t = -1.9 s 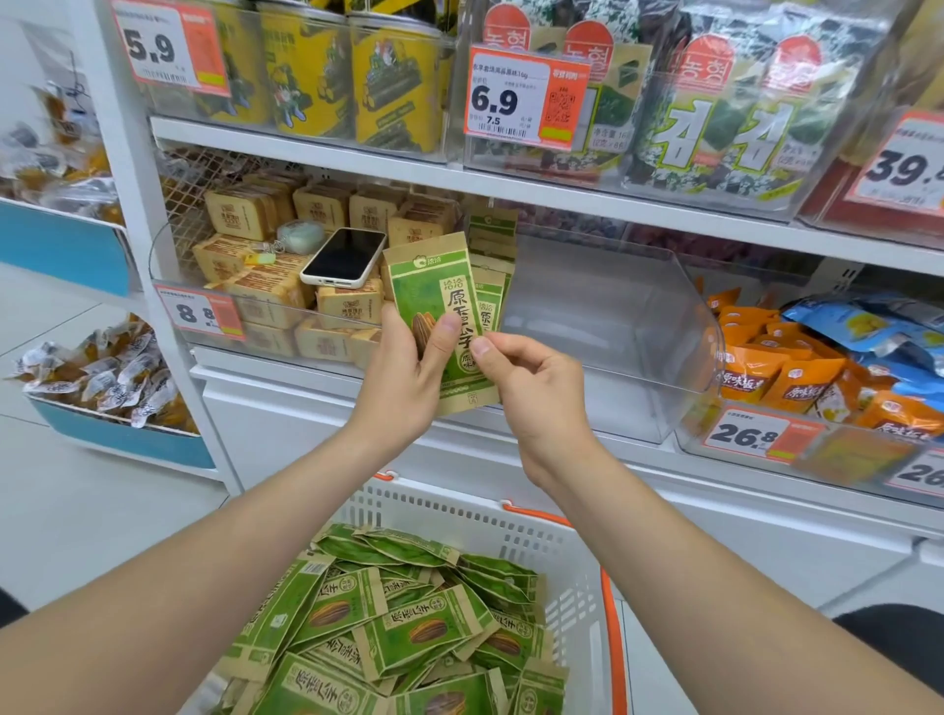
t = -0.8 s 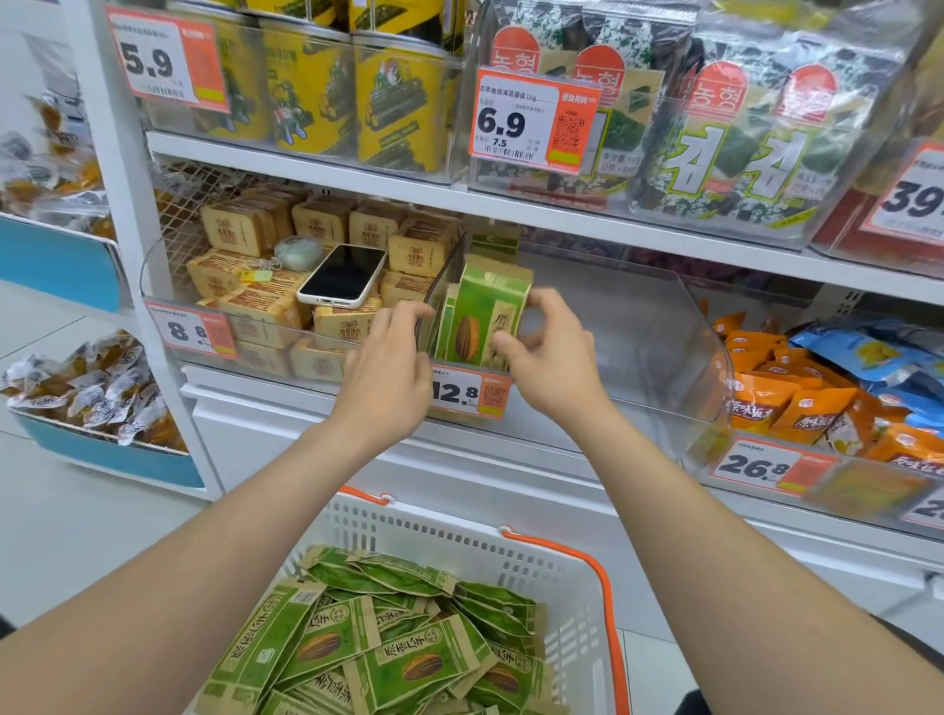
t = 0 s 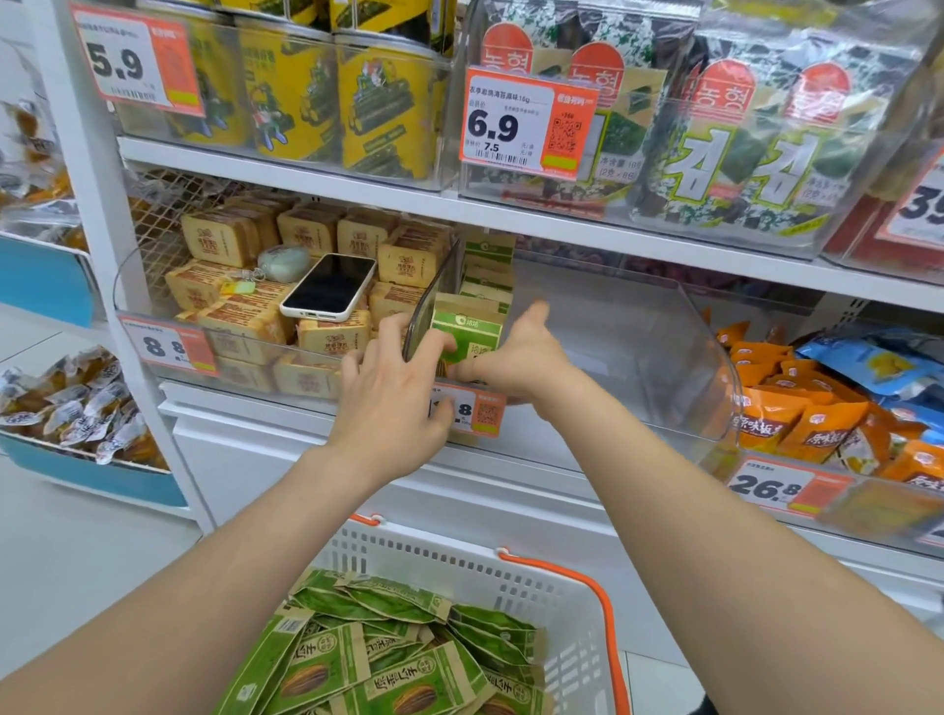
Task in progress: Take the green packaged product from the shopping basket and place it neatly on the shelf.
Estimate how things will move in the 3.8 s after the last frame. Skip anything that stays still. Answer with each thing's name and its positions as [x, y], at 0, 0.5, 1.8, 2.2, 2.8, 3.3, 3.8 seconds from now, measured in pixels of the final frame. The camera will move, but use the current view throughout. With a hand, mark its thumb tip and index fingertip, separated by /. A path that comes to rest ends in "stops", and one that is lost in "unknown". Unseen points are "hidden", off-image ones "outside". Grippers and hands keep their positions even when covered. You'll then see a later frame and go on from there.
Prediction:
green sunflower seed packet: [413, 693] [413, 693] [413, 693] outside [461, 646] [465, 606] [467, 588]
left hand: [449, 400]/[449, 344] [453, 400]/[430, 315] [422, 689]/[443, 647] outside/[432, 693] [460, 686]/[451, 649] [474, 608]/[482, 590] [479, 593]/[474, 577]
right hand: [451, 371]/[513, 319] [449, 378]/[442, 363] [517, 661]/[526, 658] [524, 669]/[535, 683] [501, 682]/[491, 627] [478, 625]/[481, 589] [478, 591]/[470, 578]

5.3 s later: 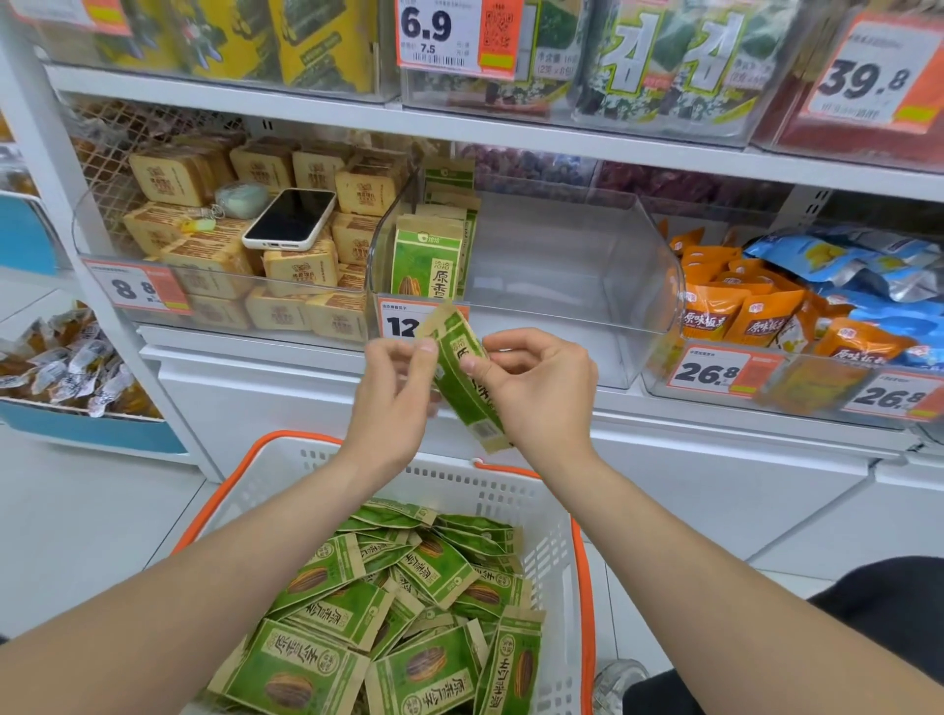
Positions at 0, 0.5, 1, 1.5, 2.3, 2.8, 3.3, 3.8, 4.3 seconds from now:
green sunflower seed packet: [468, 379] [434, 392] [432, 327] [434, 245] [430, 268] [432, 263] [423, 249] [436, 260] [431, 261]
left hand: [426, 341]/[415, 350] [423, 348]/[446, 341] [415, 276]/[427, 275] [413, 205]/[416, 205] [413, 237]/[396, 160] [401, 292]/[383, 189] [394, 274]/[394, 185] [418, 271]/[427, 201] [425, 274]/[387, 186]
right hand: [464, 358]/[482, 349] [466, 341]/[487, 328] [465, 287]/[462, 291] [461, 202]/[466, 212] [439, 259]/[461, 256] [418, 297]/[422, 282] [410, 288]/[432, 249] [477, 220]/[468, 224] [478, 186]/[437, 212]

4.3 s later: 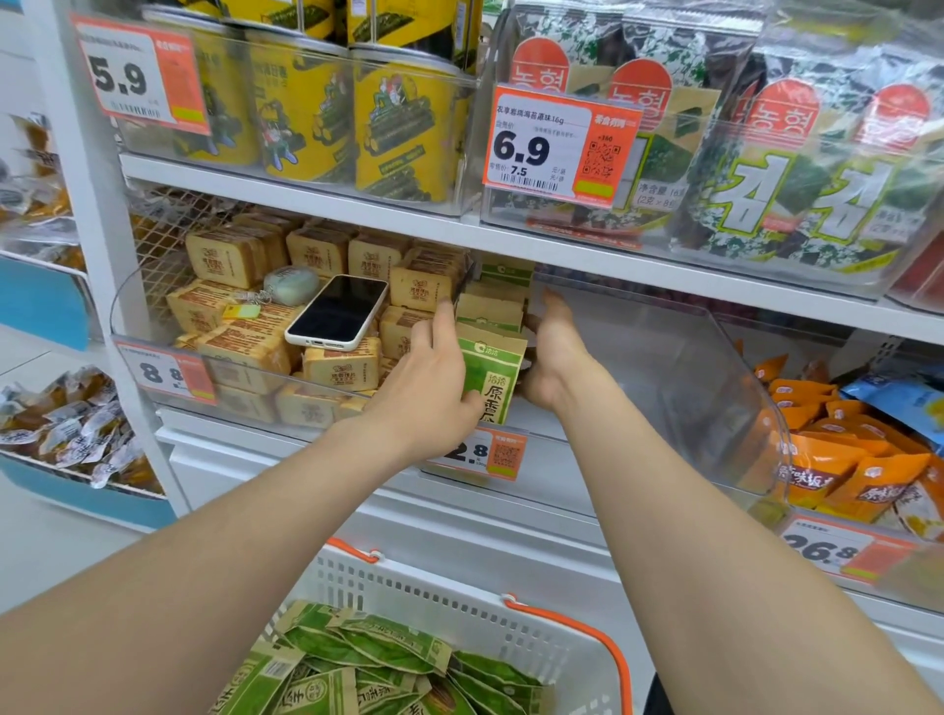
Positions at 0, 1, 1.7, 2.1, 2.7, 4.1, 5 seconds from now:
green sunflower seed packet: outside outside outside outside [584, 627] [554, 361] [473, 381]
left hand: [479, 390]/[448, 292] [484, 680]/[476, 649] outside [487, 700]/[483, 693] [525, 547]/[505, 549] [469, 324]/[499, 333] [433, 426]/[442, 329]
right hand: [545, 296]/[498, 322] [513, 626]/[517, 613] outside [568, 696]/[545, 691] [637, 641]/[627, 580] [562, 372]/[587, 322] [494, 373]/[502, 386]

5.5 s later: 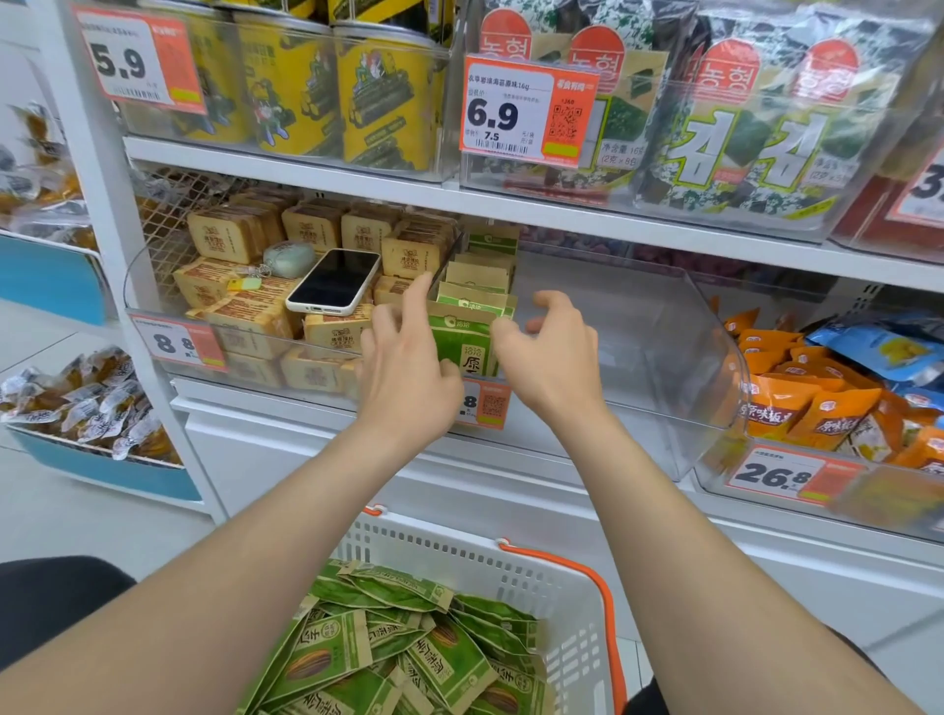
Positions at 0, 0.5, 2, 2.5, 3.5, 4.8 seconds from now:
green sunflower seed packet: hidden hidden outside outside [511, 546] [470, 338]
left hand: [444, 363]/[427, 270] [440, 371]/[464, 269] outside [449, 693]/[463, 700] [506, 508]/[523, 504] [436, 297]/[447, 293]
right hand: [505, 318]/[528, 298] [500, 349]/[501, 369] outside outside/[519, 712] [509, 488]/[514, 458] [470, 351]/[494, 337]

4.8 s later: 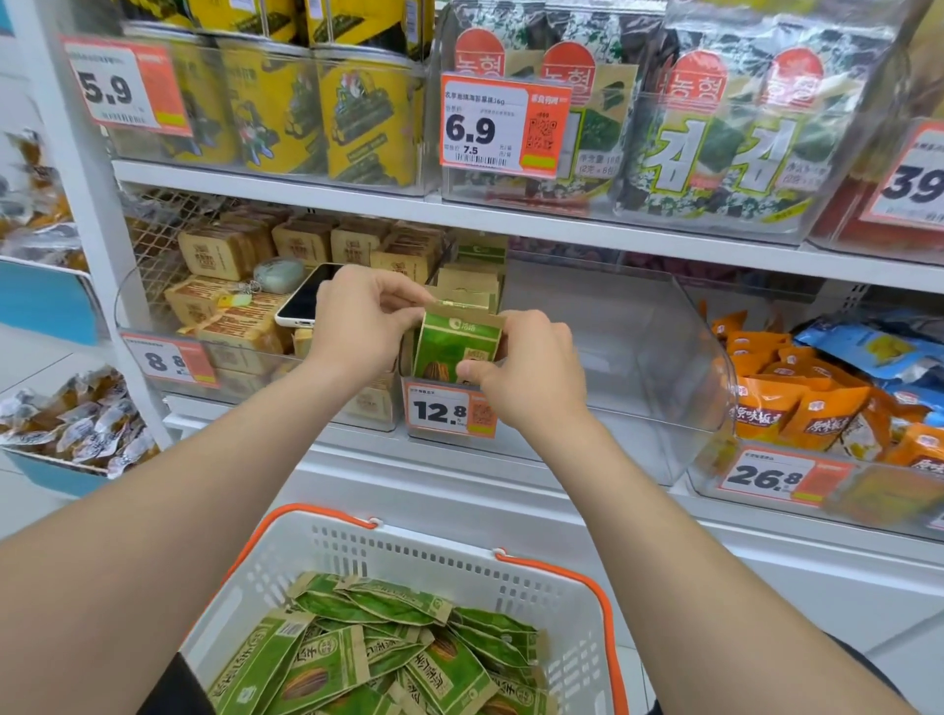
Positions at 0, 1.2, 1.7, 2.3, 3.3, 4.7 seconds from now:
left hand: [422, 309]/[433, 304] [500, 363]/[458, 294] [502, 363]/[469, 289] [500, 377]/[456, 282] [435, 369]/[433, 277] [428, 356]/[436, 301]
right hand: [457, 361]/[481, 347] [493, 293]/[458, 308] [491, 279]/[456, 299] [504, 269]/[456, 291] [472, 291]/[434, 317] [503, 332]/[500, 354]

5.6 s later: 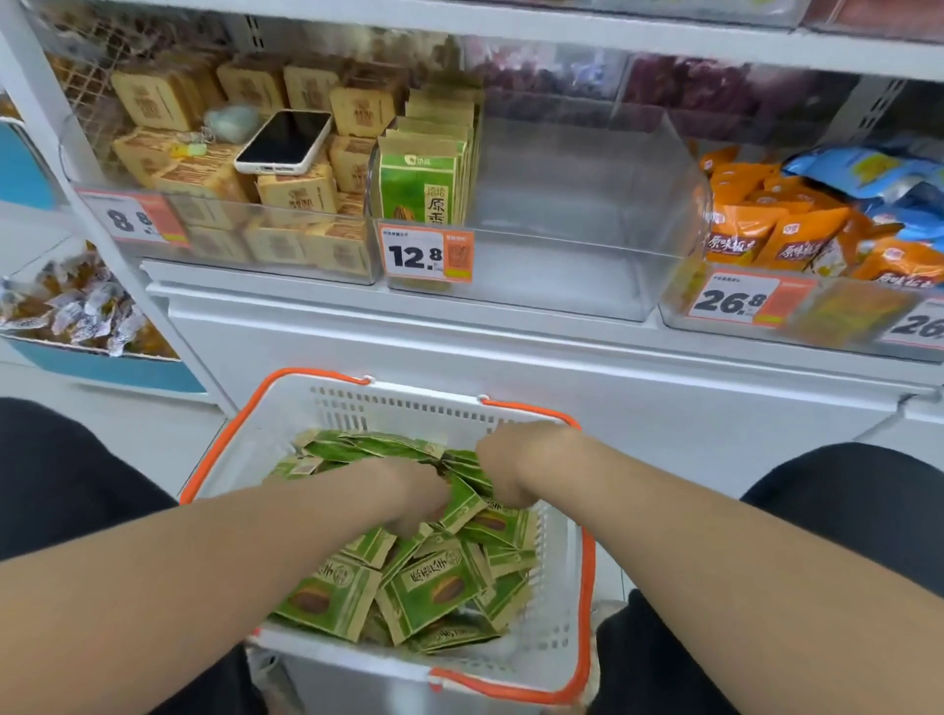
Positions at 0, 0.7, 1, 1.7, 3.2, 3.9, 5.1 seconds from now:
green sunflower seed packet: [457, 503] [451, 478] [448, 466] [466, 390] [423, 196] [420, 197] [419, 205]
left hand: [405, 519]/[437, 511] [423, 489]/[437, 496] [439, 437]/[462, 452] [423, 282]/[417, 348] [366, 209]/[375, 160] [387, 176]/[381, 116] [466, 203]/[355, 119]
right hand: [512, 476]/[509, 481] [514, 464]/[516, 468] [518, 440]/[516, 445] [450, 361]/[447, 368] [434, 179]/[436, 171] [435, 197]/[438, 148] [463, 113]/[412, 142]

